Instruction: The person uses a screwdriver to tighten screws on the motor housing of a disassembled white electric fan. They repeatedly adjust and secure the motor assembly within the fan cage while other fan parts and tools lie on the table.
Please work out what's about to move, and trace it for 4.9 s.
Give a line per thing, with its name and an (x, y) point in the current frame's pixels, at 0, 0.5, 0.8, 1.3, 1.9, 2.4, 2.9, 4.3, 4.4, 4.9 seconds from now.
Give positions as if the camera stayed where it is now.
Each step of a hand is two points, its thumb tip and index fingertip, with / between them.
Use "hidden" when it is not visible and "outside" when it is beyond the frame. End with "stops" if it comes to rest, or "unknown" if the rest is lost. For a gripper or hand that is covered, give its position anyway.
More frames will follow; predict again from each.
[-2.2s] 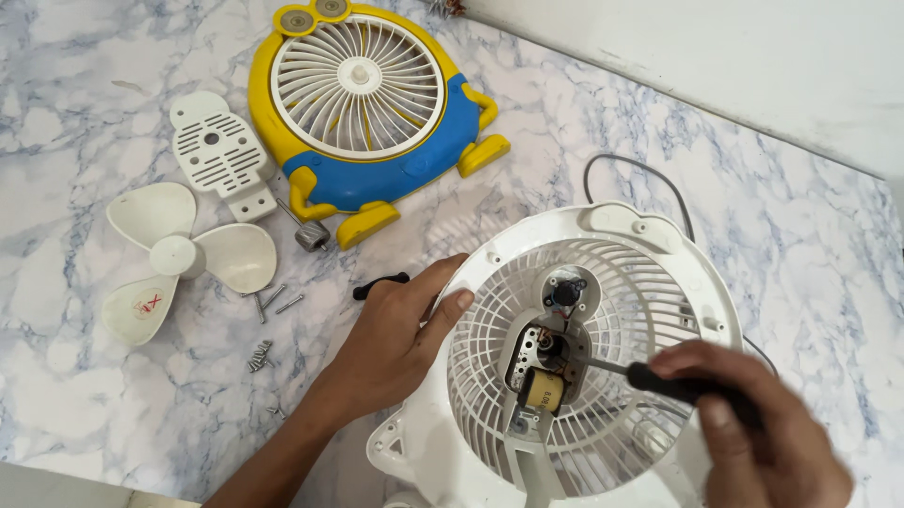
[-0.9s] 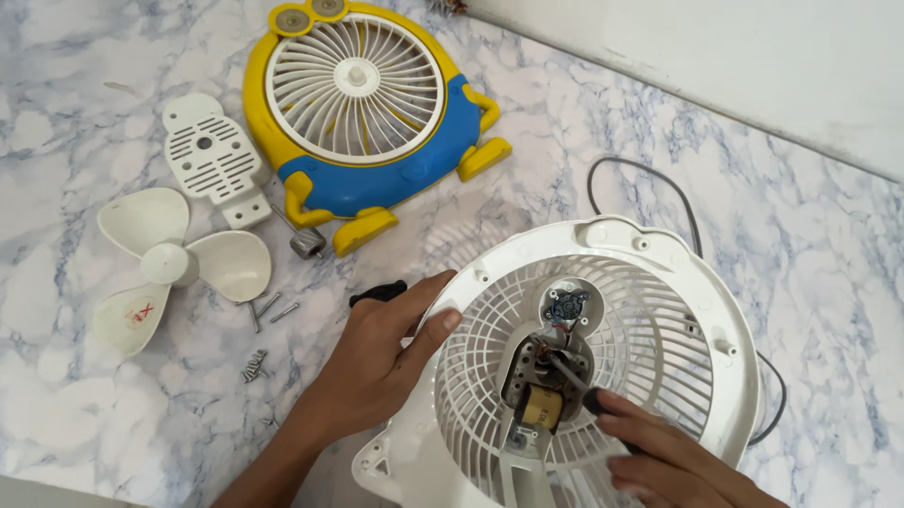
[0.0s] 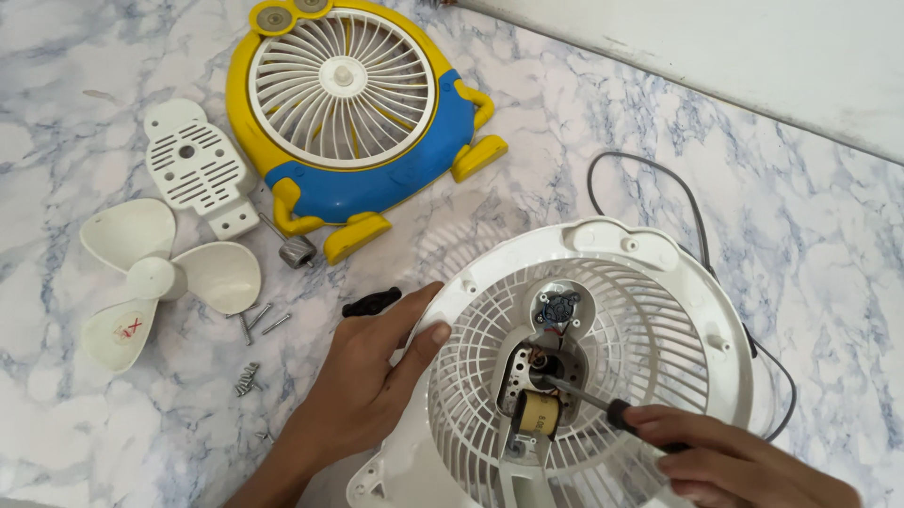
black-handled screwdriver: (629, 419) (622, 397) hidden hidden hidden (623, 381) (747, 352) (702, 381) (693, 375) (699, 370)
white fan cage housing: (559, 387) (540, 389) (540, 391) (536, 390) (551, 393) (565, 400) stops
motor stator with yellow coil: (538, 398) (538, 398) (522, 387) (521, 385) (526, 384) (542, 400) stops
left hand: (444, 328)/(448, 288) (441, 318)/(451, 296) (434, 312)/(435, 301) (427, 311)/(430, 291) (443, 312)/(429, 292) (280, 344)/(280, 310) (253, 401)/(256, 381) (538, 331)/(538, 331) (538, 338)/(539, 338) (321, 346)/(319, 329)
right hand: (682, 478)/(664, 467) (636, 387)/(622, 373) (520, 433)/(522, 342) (525, 432)/(528, 343) (523, 440)/(520, 350) (556, 409)/(555, 325) (711, 300)/(724, 249) (717, 332)/(712, 293) (717, 321)/(704, 285) (718, 339)/(727, 265)

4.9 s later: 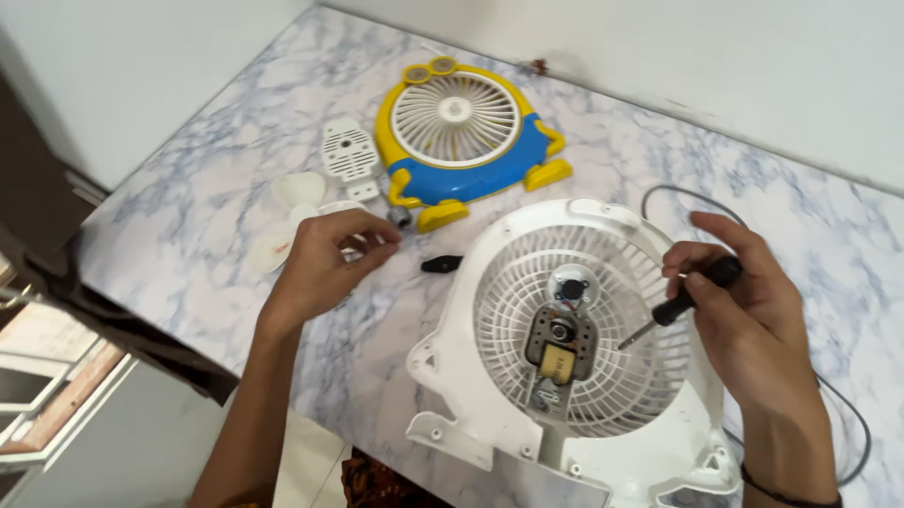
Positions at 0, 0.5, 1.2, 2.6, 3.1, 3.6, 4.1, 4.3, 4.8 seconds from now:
black-handled screwdriver: (677, 306) (771, 332) (827, 351) (868, 358) (860, 360) (859, 356) (827, 343) (776, 317) (647, 293)
metal rotor with shaft: (400, 217) (400, 217) (397, 207) (557, 328) (560, 331) hidden hidden hidden hidden
left hand: (392, 249)/(393, 236) (387, 284)/(391, 278) (390, 225)/(396, 198) (538, 338)/(569, 329) (551, 336)/(568, 330) (563, 337)/(555, 335) (549, 325)/(542, 322) (550, 324)/(542, 321) (551, 329)/(553, 328)
right hand: (690, 277)/(693, 215) (832, 281)/(790, 275) (867, 304)/(840, 293) outside/(894, 280) outside/(886, 284) outside/(874, 281) (875, 274)/(848, 262) (841, 259)/(815, 244) (652, 257)/(640, 249)

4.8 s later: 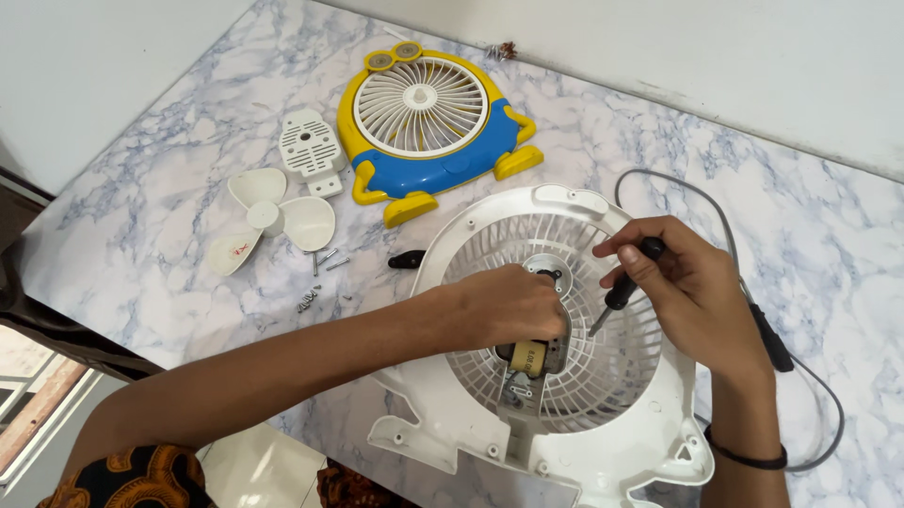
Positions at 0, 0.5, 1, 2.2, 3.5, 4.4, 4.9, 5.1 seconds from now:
black-handled screwdriver: (623, 288) (612, 286) (607, 287) (606, 286) (598, 288) (350, 217) (383, 273) (381, 279)
left hand: (529, 328)/(531, 326) (534, 318)/(532, 313) (555, 333)/(525, 316) (534, 320)/(534, 321) (480, 309)/(488, 269) (384, 240)/(382, 206) (402, 284)/(382, 262) (408, 289)/(383, 267)
right hand: (627, 251)/(615, 243) (621, 249)/(609, 243) (612, 258)/(606, 247) (611, 261)/(603, 246) (606, 274)/(599, 241) (614, 280)/(610, 252) (527, 319)/(546, 320) (526, 318)/(541, 314)

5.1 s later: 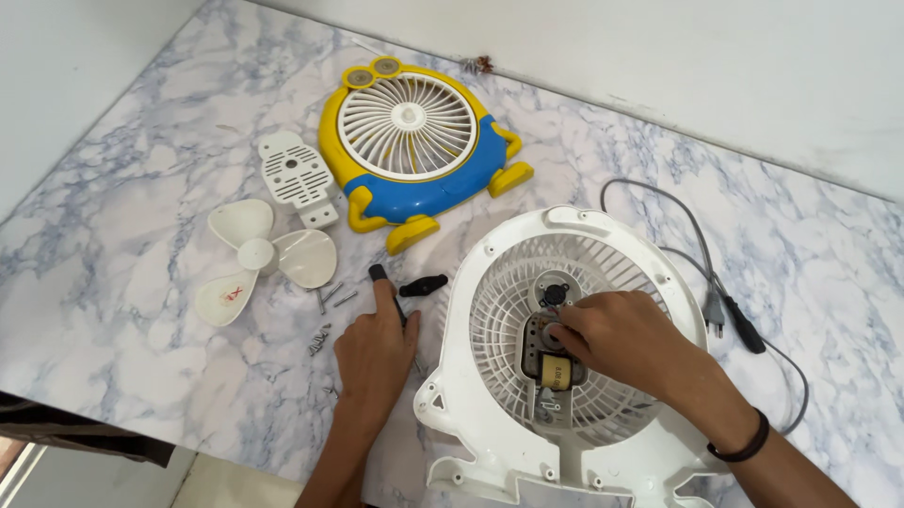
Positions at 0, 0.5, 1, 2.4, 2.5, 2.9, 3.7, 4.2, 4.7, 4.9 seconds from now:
metal rotor with shaft: (552, 336) (574, 332) (611, 328) (563, 327) (560, 329) (561, 332) (560, 336) (593, 326) (634, 304) (638, 322)
left hand: (418, 312)/(389, 292) (455, 322)/(433, 303) (479, 345)/(479, 286) (482, 333)/(481, 283) (484, 336)/(482, 289) (486, 336)/(486, 291) (484, 340)/(481, 290) (483, 329)/(460, 271) (548, 334)/(560, 328) (551, 334)/(558, 326)
right hand: (552, 332)/(562, 326) (601, 341)/(584, 319) (648, 327)/(640, 310) (579, 322)/(575, 309) (572, 332)/(571, 317) (576, 350)/(572, 330) (601, 364)/(573, 335) (616, 328)/(622, 328) (688, 297)/(678, 305) (695, 310)/(681, 319)

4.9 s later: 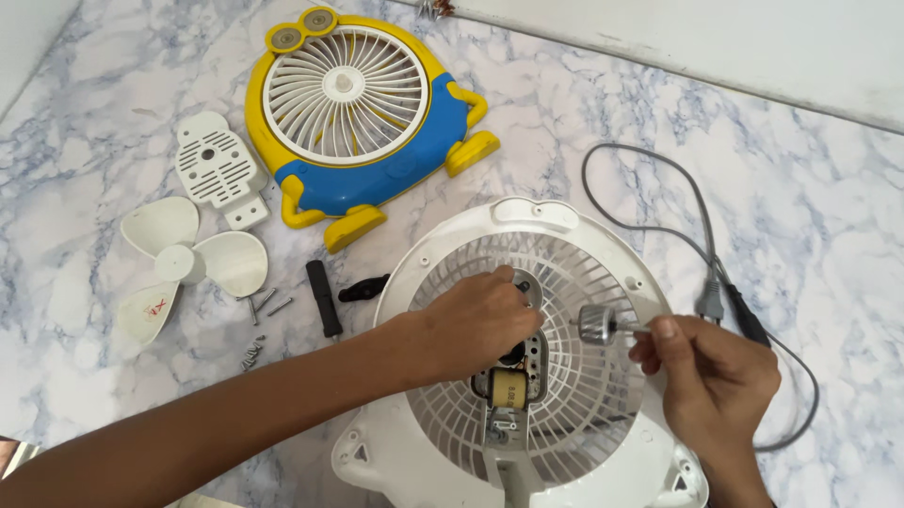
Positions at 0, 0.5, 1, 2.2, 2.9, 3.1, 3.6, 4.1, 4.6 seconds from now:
white fan cage housing: (521, 365) (521, 365) (521, 365) (493, 337) (508, 358) (497, 357) (507, 365) (516, 374) (525, 369)
metal rotor with shaft: (597, 325) (592, 342) (588, 342) (667, 415) (616, 410) (547, 368) (501, 334) (487, 348) (487, 347)
motor stator with yellow coil: (510, 375) (506, 378) (504, 379) (491, 372) stops
left hand: (502, 333)/(509, 324) (503, 337)/(533, 309) (504, 339)/(542, 310) (430, 271)/(444, 244) (431, 277)/(445, 243) (434, 260)/(452, 237) (421, 255)/(425, 242) (414, 262)/(408, 261) (415, 262)/(410, 259)
right hand: (663, 318)/(648, 325) (659, 328)/(643, 334) (654, 330)/(639, 338) (712, 391)/(709, 410) (672, 398)/(674, 413) (592, 352)/(594, 360) (532, 311)/(542, 331) (498, 343)/(517, 357) (492, 348)/(509, 351)

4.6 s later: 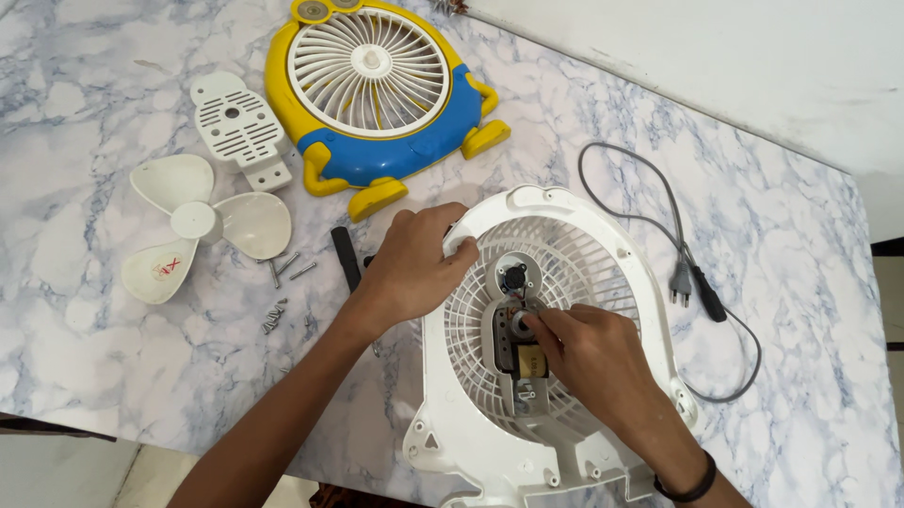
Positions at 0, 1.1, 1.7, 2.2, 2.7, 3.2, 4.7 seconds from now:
metal rotor with shaft: (524, 323) (522, 312) (519, 322) (527, 343) (527, 339) (527, 335) hidden
motor stator with yellow coil: (528, 347) (528, 347) (528, 347) (532, 359) (534, 359) (534, 355) (548, 337)
left hand: (473, 240)/(463, 238) (473, 236)/(468, 227) (499, 299)/(526, 268) (532, 346)/(543, 338) (531, 343)/(549, 334) (515, 327)/(530, 324) (577, 303)/(582, 282)
right hand: (530, 324)/(543, 327) (525, 316)/(541, 318) (551, 388)/(542, 292) (541, 397)/(536, 313) (542, 395)/(537, 321) (544, 397)/(530, 319) (552, 363)/(544, 301)

